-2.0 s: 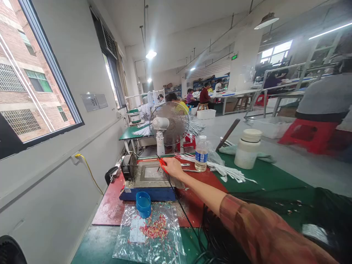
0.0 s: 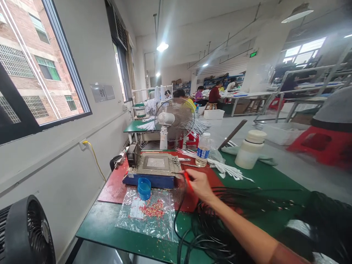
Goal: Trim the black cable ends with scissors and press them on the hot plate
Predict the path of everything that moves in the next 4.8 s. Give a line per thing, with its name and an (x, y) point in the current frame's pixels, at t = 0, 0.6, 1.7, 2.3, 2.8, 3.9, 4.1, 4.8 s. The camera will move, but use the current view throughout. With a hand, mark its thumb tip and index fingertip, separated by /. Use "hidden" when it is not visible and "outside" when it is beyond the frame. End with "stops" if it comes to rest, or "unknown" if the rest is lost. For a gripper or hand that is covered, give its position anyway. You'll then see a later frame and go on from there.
red-handled scissors: (188, 180) (210, 201) (163, 233) (164, 227) (164, 212) (165, 215) stops
black cable: hidden outside (137, 239) (139, 229) (151, 230) (154, 230) stops
right hand: (181, 176)/(180, 176) (190, 212)/(189, 209) (156, 241)/(168, 239) (158, 232)/(172, 230) (159, 214)/(162, 227) (161, 216)/(164, 234) (161, 215)/(165, 235) (160, 219)/(164, 235)

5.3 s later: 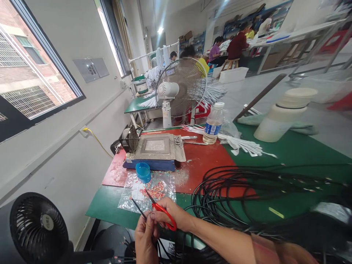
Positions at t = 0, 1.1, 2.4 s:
red-handled scissors: (158, 208) (157, 205) (153, 236)
black cable: (147, 221) (147, 222) (142, 228)
left hand: (150, 213)/(154, 214) (152, 215)/(152, 214) (145, 220)/(147, 218)
right hand: (152, 214)/(157, 222) (152, 209)/(161, 224) (151, 237)/(152, 237)

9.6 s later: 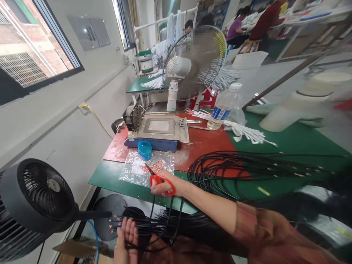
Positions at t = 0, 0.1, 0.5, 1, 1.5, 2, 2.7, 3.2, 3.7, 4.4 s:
red-handled scissors: (157, 179) (158, 177) (157, 188) (153, 195) (154, 191) (158, 176) (158, 180) (159, 180) (160, 185) (160, 187)
black cable: (152, 209) (155, 209) (152, 214) (145, 209) (140, 204) (149, 202) (151, 205) (152, 206) (152, 209) (152, 212)
left hand: (123, 225)/(127, 220) (115, 228)/(120, 221) (151, 203)/(151, 202) unknown
right hand: (152, 195)/(154, 194) (154, 192)/(156, 191) (152, 202)/(152, 201) (148, 204)/(155, 197) (148, 195)/(162, 194) (150, 178)/(157, 190) (150, 181)/(156, 194) (151, 179)/(155, 194) (152, 188)/(159, 198) (153, 191)/(158, 200)

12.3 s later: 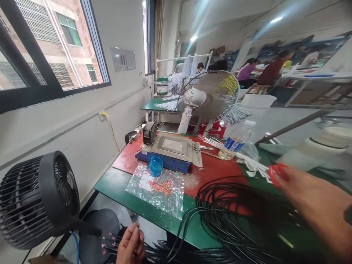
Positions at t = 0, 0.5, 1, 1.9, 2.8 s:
red-handled scissors: (173, 184) (163, 221) (167, 215) (173, 195) (175, 200)
black cable: (138, 235) (146, 229) (152, 226) (163, 223) (166, 225)
left hand: (138, 227)/(140, 224) (145, 212)/(146, 214) (151, 204)/(152, 212) (164, 208)/(162, 208) (164, 206)/(166, 216)

